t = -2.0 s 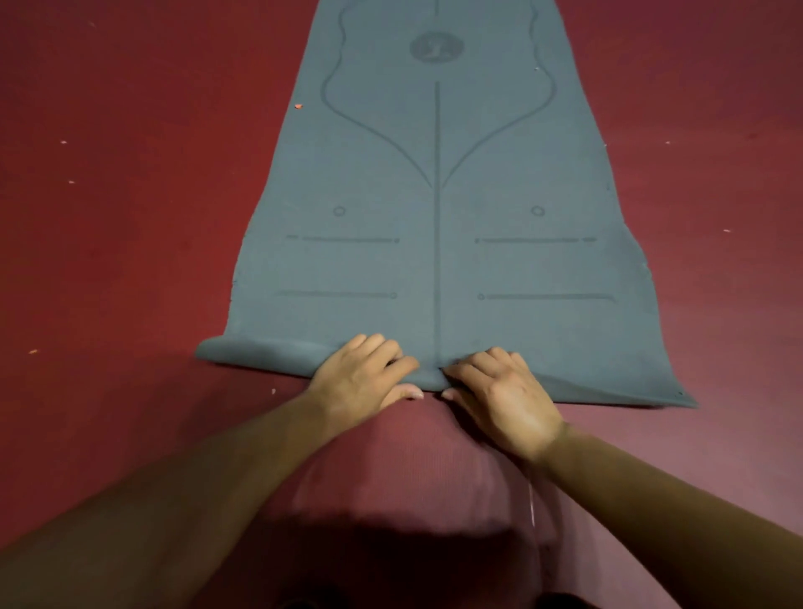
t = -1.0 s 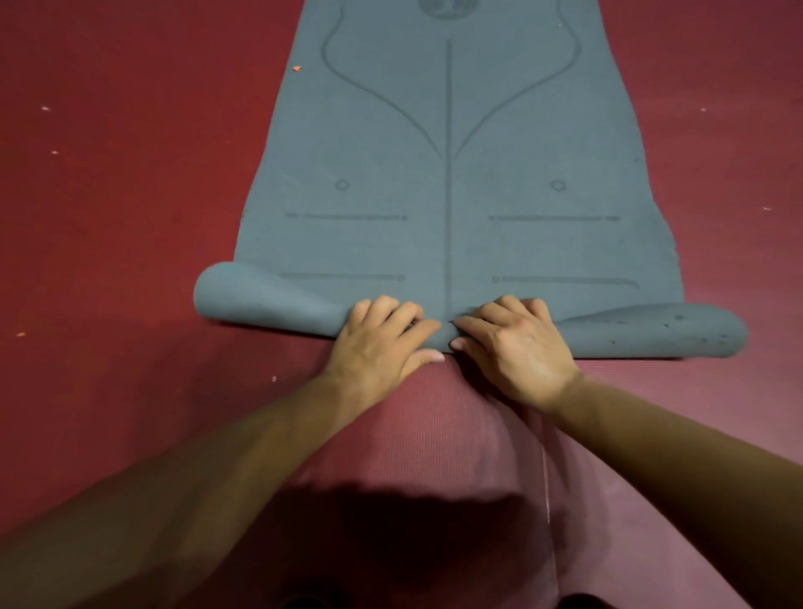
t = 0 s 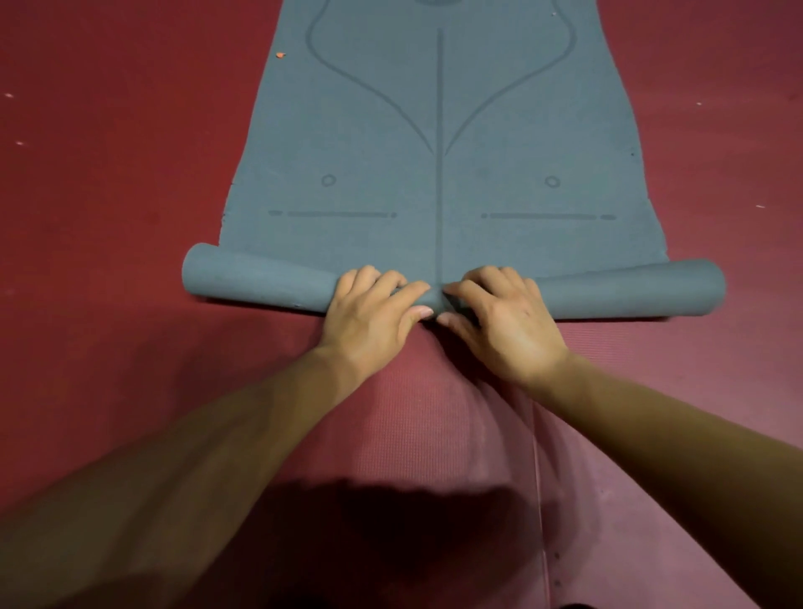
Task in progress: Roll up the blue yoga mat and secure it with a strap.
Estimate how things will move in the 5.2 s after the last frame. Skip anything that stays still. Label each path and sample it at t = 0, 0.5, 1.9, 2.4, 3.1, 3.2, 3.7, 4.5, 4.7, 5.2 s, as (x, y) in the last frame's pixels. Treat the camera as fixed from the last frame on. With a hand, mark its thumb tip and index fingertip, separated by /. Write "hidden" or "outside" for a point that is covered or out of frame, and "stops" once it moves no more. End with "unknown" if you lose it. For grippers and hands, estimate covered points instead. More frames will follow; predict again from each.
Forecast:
blue yoga mat: (442, 182) (440, 176) (438, 158) (437, 168) (445, 138) (451, 127) (449, 122) (451, 96) (449, 91) (445, 74)
left hand: (424, 302)/(415, 286) (424, 291)/(420, 267) (423, 275)/(420, 249) (424, 260)/(419, 234) (423, 248)/(420, 221) (423, 236)/(421, 215) (433, 236)/(428, 206) (433, 190)/(422, 171) (434, 177)/(422, 163) (435, 163)/(422, 151)
right hand: (446, 315)/(455, 291) (452, 298)/(457, 269) (459, 269)/(462, 247) (455, 258)/(461, 237) (448, 236)/(463, 220) (448, 229)/(464, 210) (463, 223)/(470, 198) (460, 192)/(467, 161) (464, 200)/(474, 163) (463, 171)/(471, 138)

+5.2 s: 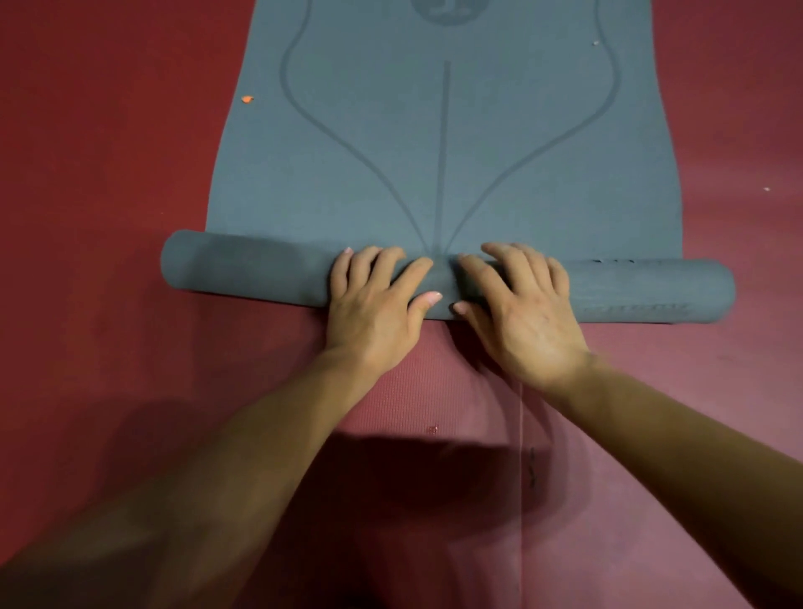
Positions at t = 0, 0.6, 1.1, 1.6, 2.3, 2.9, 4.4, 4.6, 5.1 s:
blue yoga mat: (445, 176) (430, 131) (435, 102) (434, 99) (436, 78) (437, 66) outside outside outside
left hand: (429, 287)/(415, 262) (432, 260)/(423, 233) (428, 256)/(430, 211) (430, 235)/(430, 191) (431, 198)/(431, 163) (430, 181)/(429, 143) (444, 105)/(434, 66) (437, 95)/(436, 60) (451, 80)/(440, 42)
right hand: (461, 302)/(474, 258) (464, 272)/(478, 232) (461, 230)/(471, 196) (456, 231)/(472, 192) (453, 196)/(477, 161) (455, 175)/(478, 139) (472, 118)/(489, 72) (474, 94)/(489, 55) (467, 74)/(486, 34)

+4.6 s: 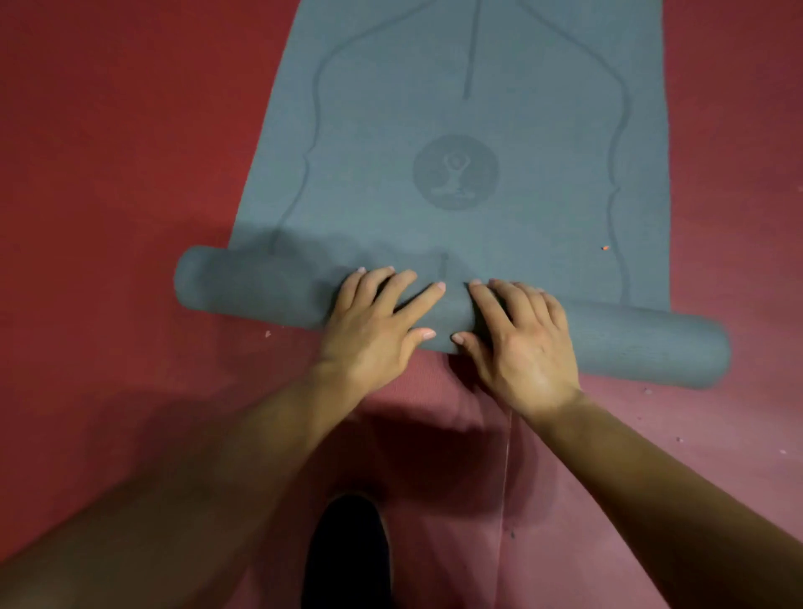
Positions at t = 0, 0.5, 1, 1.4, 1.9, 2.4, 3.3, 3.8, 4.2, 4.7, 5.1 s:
blue yoga mat: (460, 203) (456, 173) (461, 145) (462, 132) (462, 110) (465, 89) (466, 52) (468, 40) (467, 25) (477, 11) outside
left hand: (425, 324)/(428, 281) (442, 306)/(434, 261) (443, 275)/(436, 233) (442, 241)/(436, 208) (447, 218)/(446, 189) (447, 212)/(446, 172) (466, 157)/(463, 125) (472, 141)/(464, 117) (466, 136)/(462, 111) (463, 123)/(456, 87) (466, 119)/(462, 72)
right hand: (464, 328)/(484, 285) (458, 304)/(484, 258) (470, 282)/(490, 236) (468, 275)/(493, 226) (474, 257)/(507, 201) (478, 235)/(509, 183) (493, 186)/(515, 135) (488, 179)/(520, 131) (490, 155)/(520, 118) (490, 121)/(518, 86) (490, 120)/(513, 69)

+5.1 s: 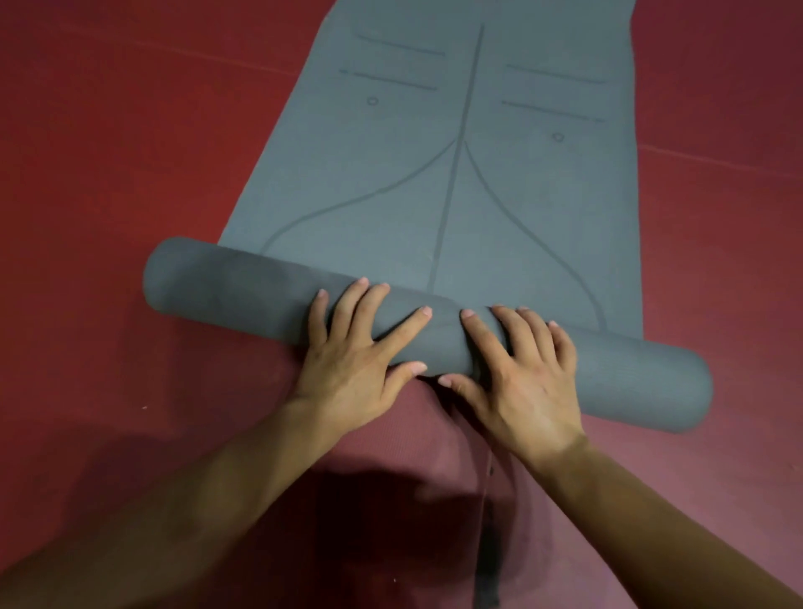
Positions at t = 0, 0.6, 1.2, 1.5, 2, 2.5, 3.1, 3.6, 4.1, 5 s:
blue yoga mat: (444, 236) (461, 209) (468, 177) (474, 173) (470, 153) (469, 137) (473, 115) (467, 95) (452, 59) (458, 35)
left hand: (417, 363)/(417, 307) (432, 316)/(421, 266) (427, 311)/(435, 248) (435, 284)/(436, 219) (450, 235)/(441, 192) (449, 230)/(447, 191) (452, 200)/(451, 158) (454, 178)/(450, 142) (465, 132)/(459, 117) (470, 108)/(461, 97)
right hand: (445, 370)/(476, 311) (460, 330)/(490, 273) (466, 302)/(493, 250) (462, 298)/(485, 244) (461, 263)/(484, 220) (464, 245)/(488, 205) (478, 216)/(492, 178) (476, 195)/(496, 164) (480, 159)/(501, 144) (493, 99)/(505, 96)

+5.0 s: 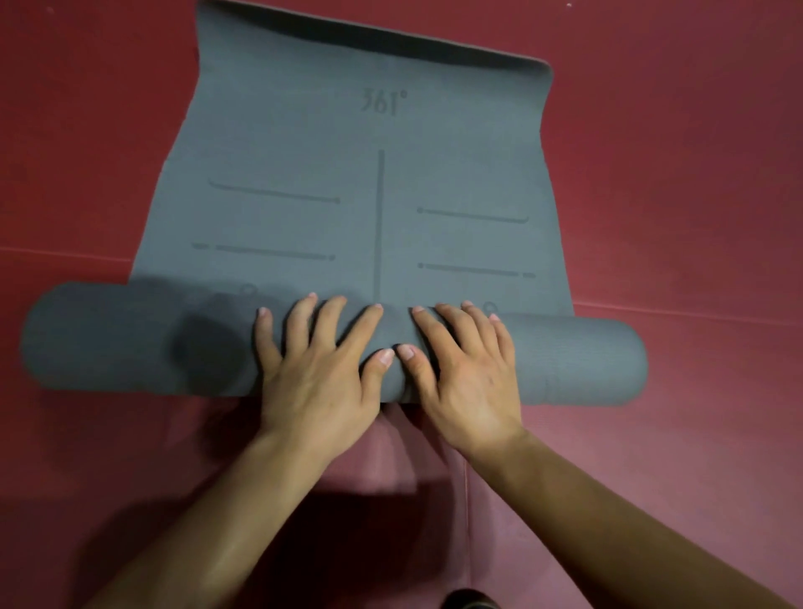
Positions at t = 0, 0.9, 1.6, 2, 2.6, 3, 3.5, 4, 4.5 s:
blue yoga mat: (351, 245) (362, 213) (385, 182) (399, 151) (395, 135) (393, 120) (393, 105) (385, 87) (379, 70)
left hand: (383, 353)/(368, 313) (390, 305)/(368, 256) (391, 270)/(378, 226) (390, 225)/(382, 187) (391, 174)/(378, 150) (391, 126)/(376, 122) (384, 104)/(374, 99) (375, 86)/(367, 82) (367, 62)/(357, 63)
right hand: (411, 342)/(426, 309) (421, 306)/(438, 269) (424, 242)/(437, 213) (428, 209)/(442, 190) (417, 162)/(430, 149) (416, 148)/(431, 135) (405, 134)/(425, 116) (403, 91)/(422, 82) (395, 62)/(416, 61)

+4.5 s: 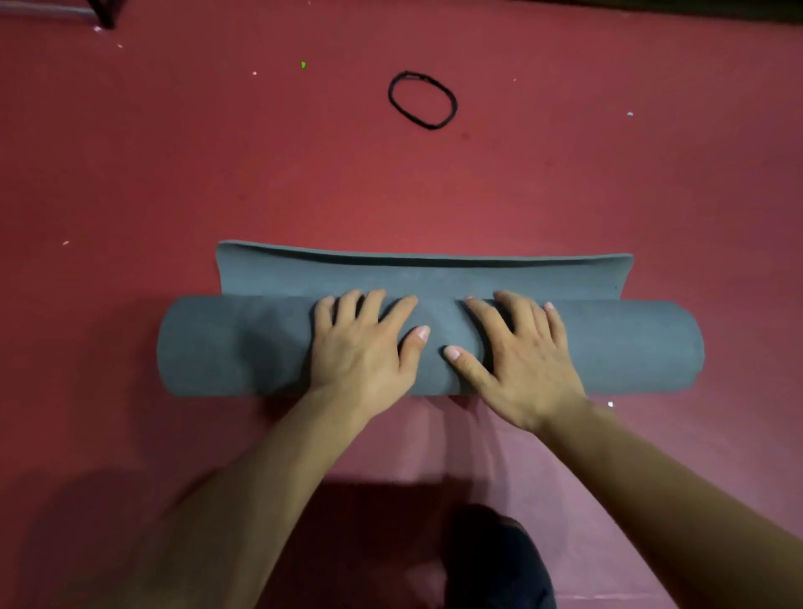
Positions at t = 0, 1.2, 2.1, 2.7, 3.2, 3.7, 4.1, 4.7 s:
blue yoga mat: (430, 331) (430, 299) (437, 321) (435, 295) (437, 168) (452, 140) (438, 127) (437, 110)
left hand: (417, 331)/(401, 308) (416, 242)/(418, 220) (438, 307)/(431, 261) (420, 335)/(424, 238) (418, 205)/(424, 117) (431, 146)/(420, 111) (425, 77)/(410, 110) (430, 70)/(414, 63)
right hand: (455, 346)/(473, 303) (444, 249)/(456, 225) (438, 351)/(467, 278) (438, 337)/(459, 252) (436, 205)/(462, 131) (433, 162)/(459, 116) (433, 148)/(464, 118) (446, 81)/(455, 95)

